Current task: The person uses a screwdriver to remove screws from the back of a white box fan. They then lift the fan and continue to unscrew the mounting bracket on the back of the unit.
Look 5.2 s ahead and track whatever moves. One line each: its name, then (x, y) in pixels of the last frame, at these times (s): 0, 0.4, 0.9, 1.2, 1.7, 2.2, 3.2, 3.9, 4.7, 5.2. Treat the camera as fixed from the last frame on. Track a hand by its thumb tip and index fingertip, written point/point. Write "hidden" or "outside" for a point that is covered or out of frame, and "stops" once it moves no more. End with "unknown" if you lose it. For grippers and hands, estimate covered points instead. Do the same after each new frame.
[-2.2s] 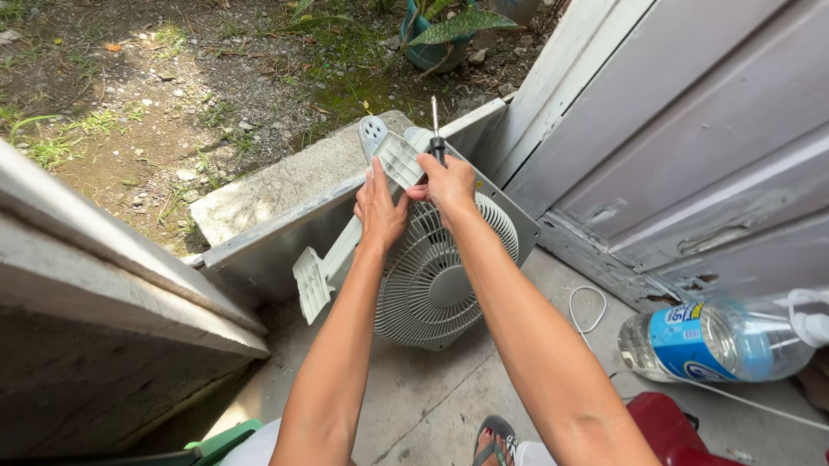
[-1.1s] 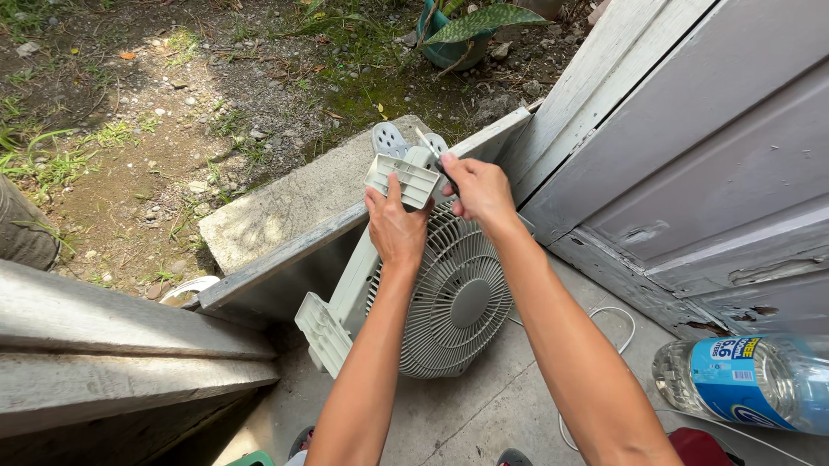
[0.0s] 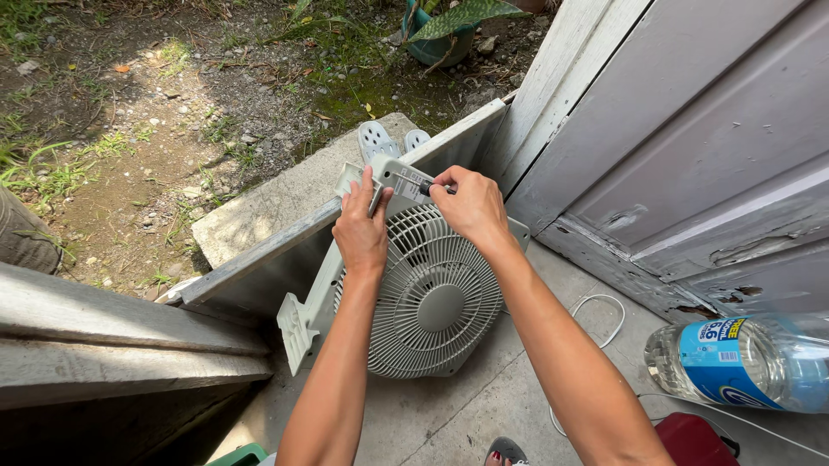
black-handled screwdriver: (426, 188) (411, 195) (401, 196) (400, 195) (397, 197) (398, 191) (397, 195) (400, 194) stops
left hand: (393, 193)/(367, 169) (382, 202)/(360, 176) (382, 202)/(360, 177) (383, 202)/(363, 175) (383, 201)/(364, 177) (385, 203)/(364, 179) (387, 204)/(366, 179) (387, 204)/(366, 180) (381, 207)/(363, 183) (380, 209)/(361, 184)
right hand: (435, 188)/(440, 183) (415, 198)/(423, 192) (404, 209)/(418, 194) (402, 209)/(414, 195) (398, 206)/(406, 191) (401, 202)/(407, 183) (423, 208)/(401, 179) (405, 200)/(421, 185) (409, 202)/(425, 194) (410, 207)/(417, 197)

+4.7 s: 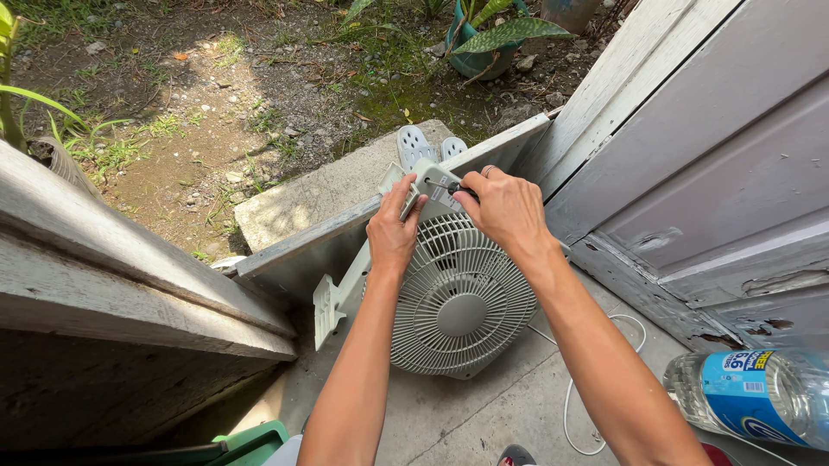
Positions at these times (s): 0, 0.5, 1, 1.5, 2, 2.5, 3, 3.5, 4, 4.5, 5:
black-handled screwdriver: (455, 189) (451, 191) (443, 195) (445, 196) (441, 197) (452, 195) (445, 196) (442, 196) (447, 200) (446, 201) (442, 209)
right hand: (456, 195)/(472, 189) (457, 199)/(465, 191) (447, 204)/(453, 194) (450, 209)/(455, 196) (444, 210)/(448, 195) (460, 204)/(461, 189) (445, 207)/(452, 192) (441, 203)/(452, 195) (450, 204)/(459, 201) (461, 198)/(450, 198) (458, 204)/(446, 195)

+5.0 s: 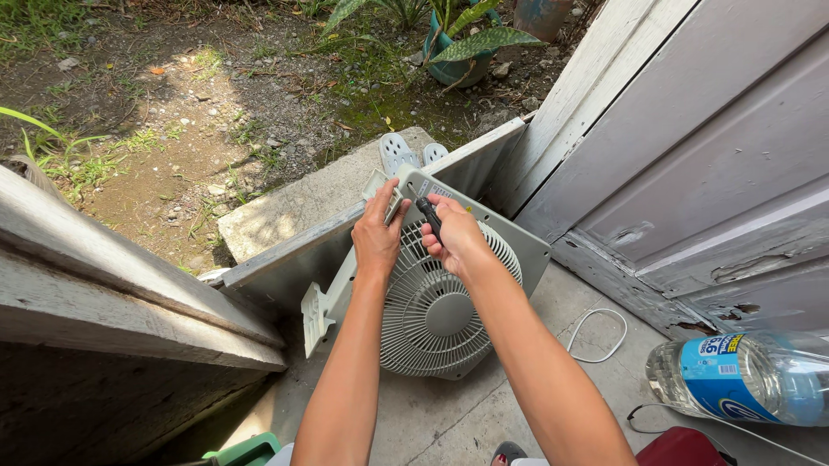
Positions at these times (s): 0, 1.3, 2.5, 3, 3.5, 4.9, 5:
black-handled screwdriver: (427, 211) (424, 199) (425, 194) (426, 194) stops
left hand: (409, 202)/(394, 179) (412, 202)/(396, 178) (411, 203)/(397, 180) (411, 202)/(397, 178) (414, 201)/(401, 178) (422, 204)/(423, 178) (422, 203)/(423, 180)
right hand: (443, 206)/(431, 197) (422, 217)/(437, 202) (439, 208)/(434, 190) (438, 204)/(442, 200) (441, 209)/(440, 184) (433, 197)/(440, 182) (434, 197)/(437, 183)

